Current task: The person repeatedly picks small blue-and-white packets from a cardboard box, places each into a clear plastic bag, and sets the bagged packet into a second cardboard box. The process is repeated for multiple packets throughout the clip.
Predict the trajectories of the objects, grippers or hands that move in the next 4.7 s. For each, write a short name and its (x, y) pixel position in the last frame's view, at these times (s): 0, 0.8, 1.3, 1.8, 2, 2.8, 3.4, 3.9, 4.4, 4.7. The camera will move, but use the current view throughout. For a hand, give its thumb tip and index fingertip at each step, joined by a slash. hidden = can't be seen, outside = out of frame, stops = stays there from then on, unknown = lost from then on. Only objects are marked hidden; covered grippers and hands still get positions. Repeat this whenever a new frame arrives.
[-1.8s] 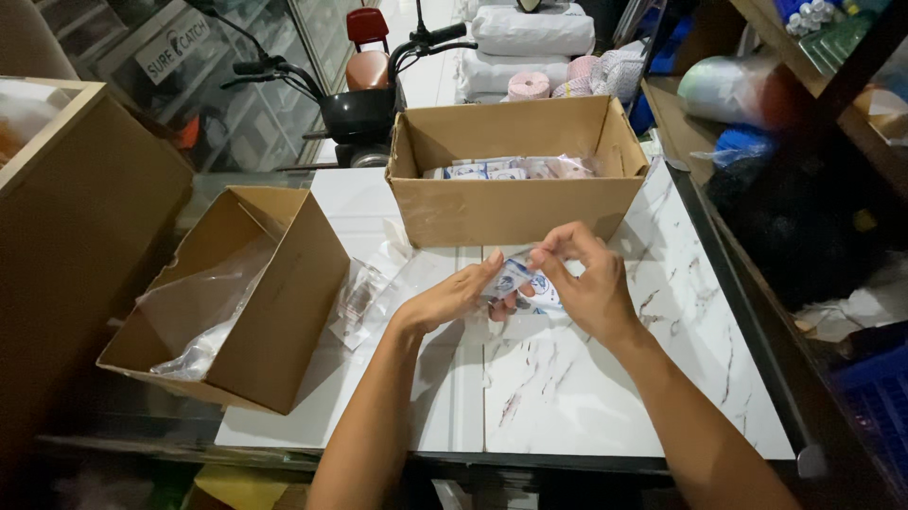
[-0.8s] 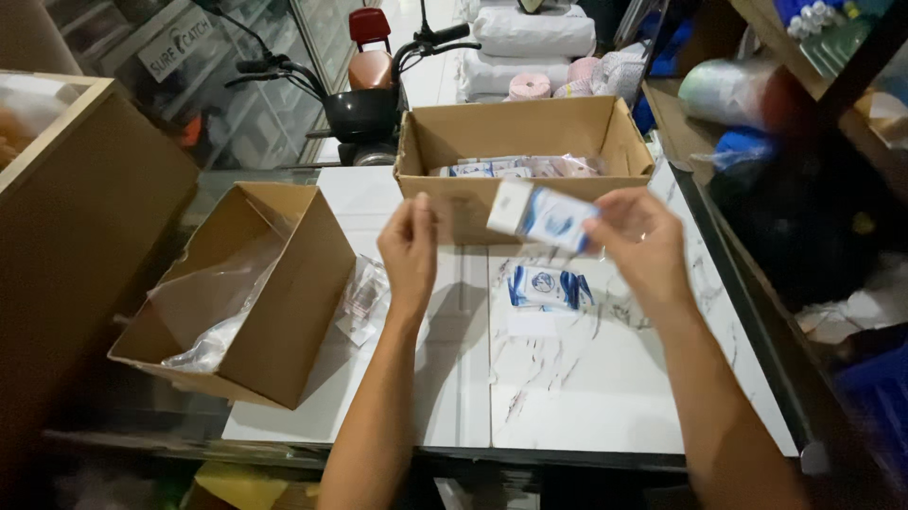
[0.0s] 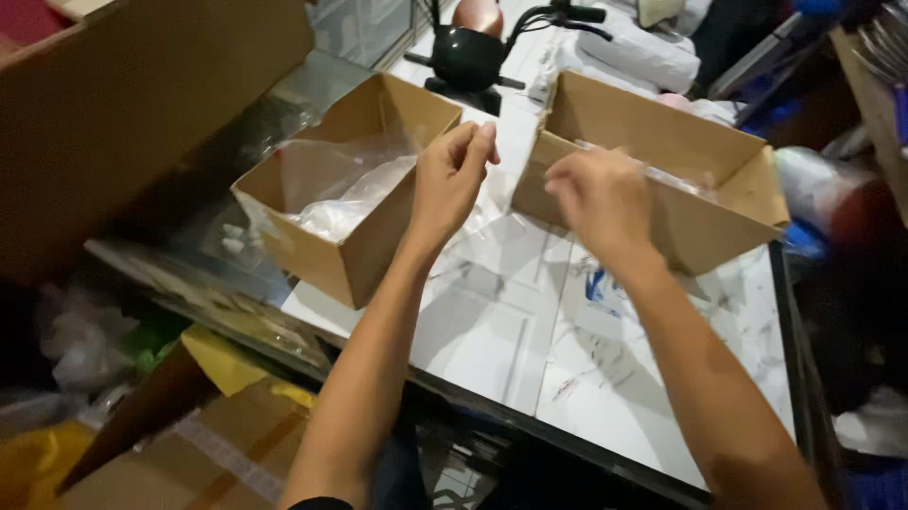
clear plastic bag with white header: hidden (526, 213) (603, 254) (553, 270) (562, 272) (572, 289) (581, 282) (588, 292) (584, 288) (586, 282)
blue-and-white packet: (619, 295) (619, 295) (619, 295) (620, 295) (614, 291) (623, 280) (633, 274) (658, 262) (634, 261) (619, 265)
left hand: (494, 127)/(499, 160) (536, 200)/(519, 153) (637, 254)/(639, 185) (604, 245)/(605, 195) (611, 254)/(611, 209) (626, 269)/(624, 218) (622, 246)/(624, 215) (635, 267)/(636, 226) (629, 263)/(631, 215) (626, 270)/(628, 225)
right hand: (558, 177)/(562, 172) (520, 230)/(532, 199) (645, 259)/(636, 247) (628, 317)/(642, 271) (626, 315)/(640, 278) (641, 305)/(657, 255) (655, 281)/(660, 276) (687, 259)/(682, 257) (666, 270)/(676, 257) (655, 275)/(667, 244)

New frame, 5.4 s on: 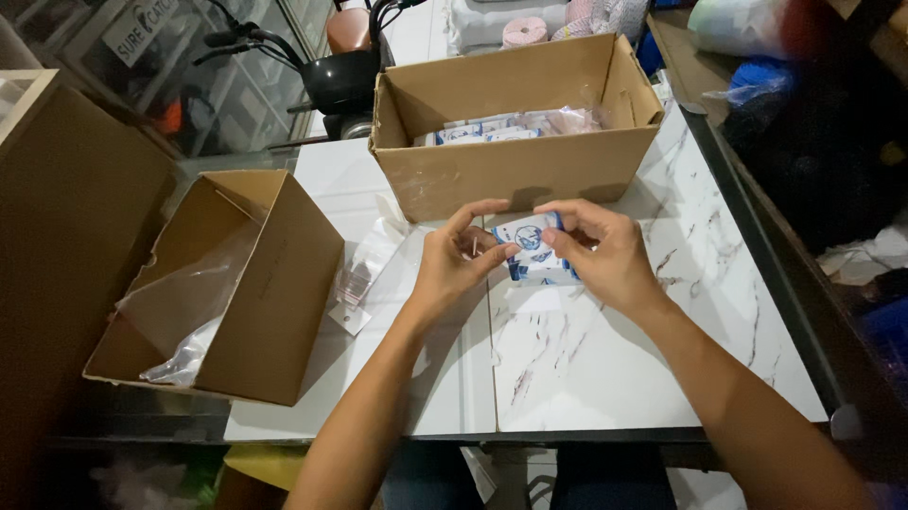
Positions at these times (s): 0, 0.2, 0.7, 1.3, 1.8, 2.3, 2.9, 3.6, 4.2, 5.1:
clear plastic bag with white header: (478, 255) (489, 253) (501, 257) (518, 261) (505, 272) (518, 280) (502, 279) (481, 306) (475, 261) hidden
blue-and-white packet: (528, 237) (516, 248) (521, 250) (531, 249) (513, 263) (522, 272) (508, 274) (489, 298) (486, 255) hidden
left hand: (517, 250)/(505, 203) (517, 257)/(506, 206) (512, 250)/(503, 201) (522, 287)/(528, 242) (509, 266)/(539, 266) (485, 243)/(515, 277) (498, 235)/(529, 297) (499, 238)/(524, 291) (479, 257)/(496, 241) (256, 223)/(301, 182)
right hand: (546, 233)/(541, 209) (534, 248)/(530, 225) (541, 239)/(535, 221) (563, 215)/(558, 209) (529, 245)/(531, 240) (538, 238)/(544, 233) (526, 255)/(532, 239) (521, 249)/(531, 255) (517, 253)/(514, 208) (408, 262)/(387, 245)

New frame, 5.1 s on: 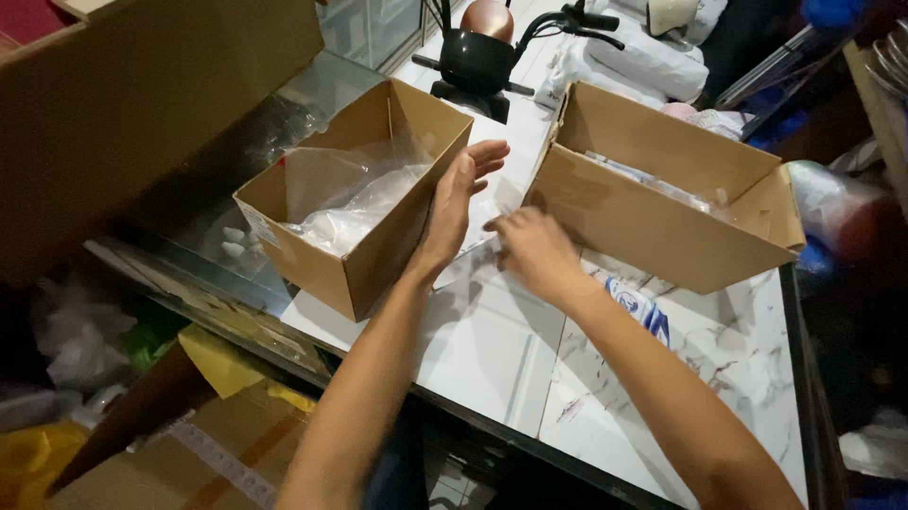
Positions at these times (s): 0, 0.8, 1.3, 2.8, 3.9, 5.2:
clear plastic bag with white header: hidden hidden (519, 230) (610, 268) (603, 284) (595, 274)
blue-and-white packet: (634, 303) (634, 303) (634, 303) (642, 304) (683, 269) (668, 274)
left hand: (462, 154)/(501, 139) (465, 156)/(508, 145) (480, 159)/(511, 150) (631, 245)/(635, 214) (636, 264)/(642, 218) (633, 266)/(643, 223)
right hand: (508, 253)/(503, 229) (490, 247)/(476, 235) (515, 213)/(513, 206) (634, 326)/(644, 294) (703, 273)/(700, 257) (701, 284)/(701, 261)

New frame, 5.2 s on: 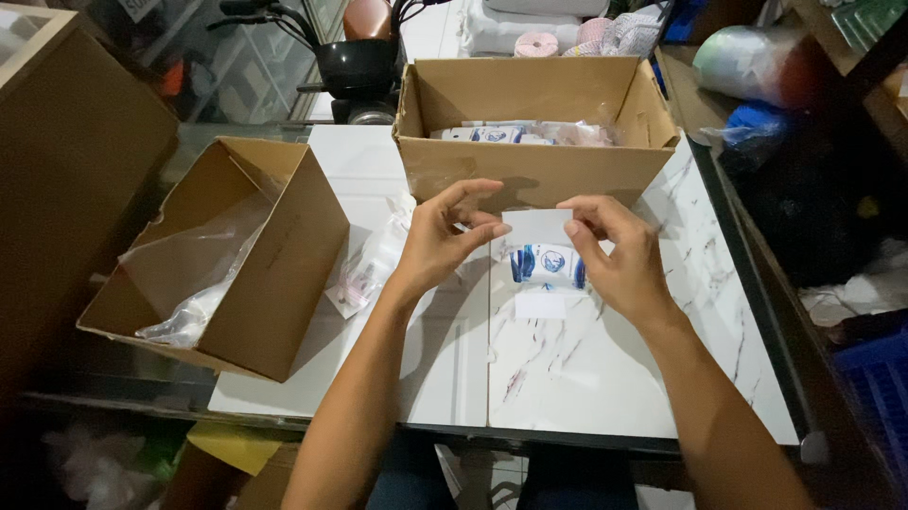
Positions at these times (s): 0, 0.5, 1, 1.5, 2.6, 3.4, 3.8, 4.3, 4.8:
clear plastic bag with white header: (475, 252) (480, 248) (494, 247) (516, 281) (508, 272) (491, 284) (510, 269) (532, 110) hidden
blue-and-white packet: (538, 227) (532, 231) (510, 244) (527, 270) (528, 259) (500, 279) (518, 267) (541, 109) hidden
left hand: (506, 231)/(501, 185) (512, 235)/(509, 193) (529, 249)/(532, 205) (521, 245)/(532, 204) (512, 237)/(539, 268) (521, 240)/(534, 277) (512, 232)/(530, 251) (355, 162)/(385, 155) (302, 194)/(327, 174)
right hand: (574, 223)/(565, 201) (566, 221)/(552, 206) (530, 246)/(521, 231) (542, 249)/(545, 241) (550, 234)/(558, 222) (562, 232)/(560, 232) (546, 258)/(546, 222) (589, 88)/(613, 52) (402, 215)/(403, 209)

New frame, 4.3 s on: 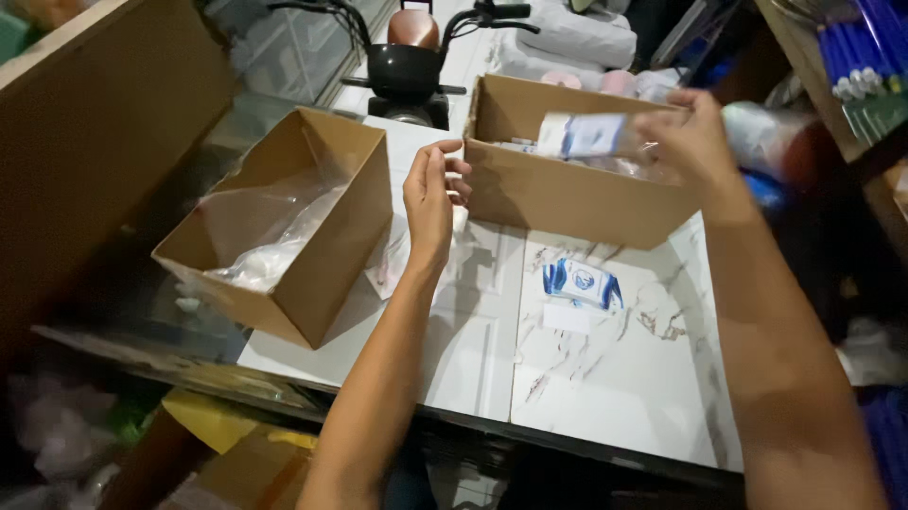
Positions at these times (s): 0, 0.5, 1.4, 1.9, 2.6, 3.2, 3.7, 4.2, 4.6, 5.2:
clear plastic bag with white header: (585, 136) hidden hidden hidden (550, 150) stops
blue-and-white packet: (594, 136) hidden hidden hidden (563, 152) stops
clear plastic bag with white header: hidden hidden (465, 182) (575, 177) (572, 262) (525, 264) stops
blue-and-white packet: (583, 280) (583, 280) (583, 280) (583, 280) (583, 280) (585, 277) (590, 272) (592, 266) (594, 267) (608, 256)
left hand: (434, 149)/(461, 148) (392, 167)/(415, 153) (423, 220)/(431, 183) (568, 215)/(578, 148) (592, 279)/(599, 210) (558, 230)/(559, 216) (559, 232)/(556, 209) (566, 238)/(561, 208) (564, 241)/(561, 211) (567, 249)/(559, 212)
right hand: (643, 126)/(669, 97) (451, 209)/(452, 204) (467, 191)/(451, 155) (569, 193)/(583, 144) (593, 270)/(591, 253) (583, 300)/(592, 265) (596, 286)/(596, 256) (603, 270)/(609, 245) (601, 266)/(606, 249) (614, 248)/(609, 242)

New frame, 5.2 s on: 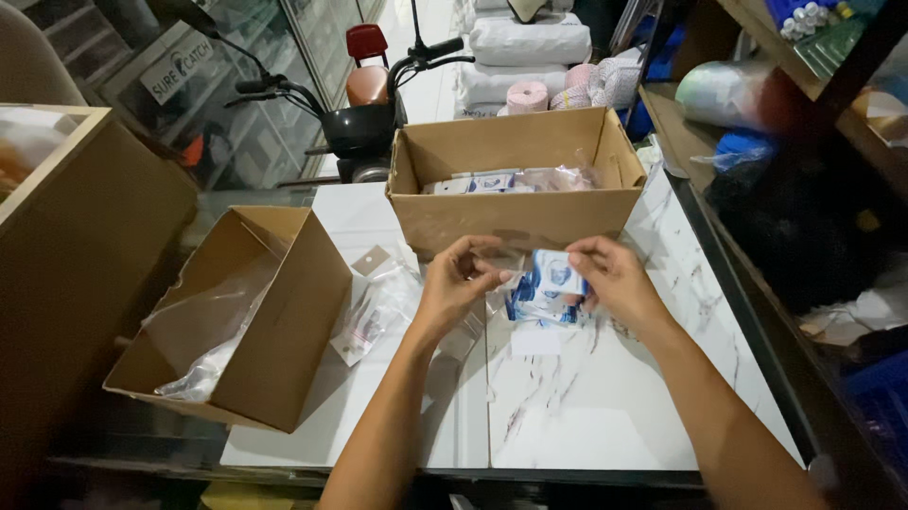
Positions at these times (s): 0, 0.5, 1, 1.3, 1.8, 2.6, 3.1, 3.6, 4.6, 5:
clear plastic bag with white header: (478, 303) (482, 303) (479, 303) (481, 303) (481, 306) (479, 294) (495, 286) (499, 290) (518, 309) (521, 308)
blue-and-white packet: (560, 272) (554, 267) (539, 275) (556, 255) (532, 272) (527, 277) (514, 283) (512, 288) (527, 301) (523, 305)
left hand: (513, 278)/(499, 241) (511, 272)/(501, 243) (509, 271)/(499, 248) (516, 279)/(506, 244) (519, 282)/(505, 239) (516, 283)/(513, 241) (522, 292)/(527, 255) (516, 279)/(515, 243) (497, 337)/(542, 326) (506, 330)/(551, 287)
right hand: (564, 263)/(562, 256) (560, 274)/(563, 244) (555, 274)/(562, 270) (570, 251)/(574, 236) (546, 271)/(553, 253) (554, 267)/(540, 252) (538, 283)/(531, 267) (532, 288)/(536, 258) (544, 268)/(545, 267) (546, 273)/(542, 275)

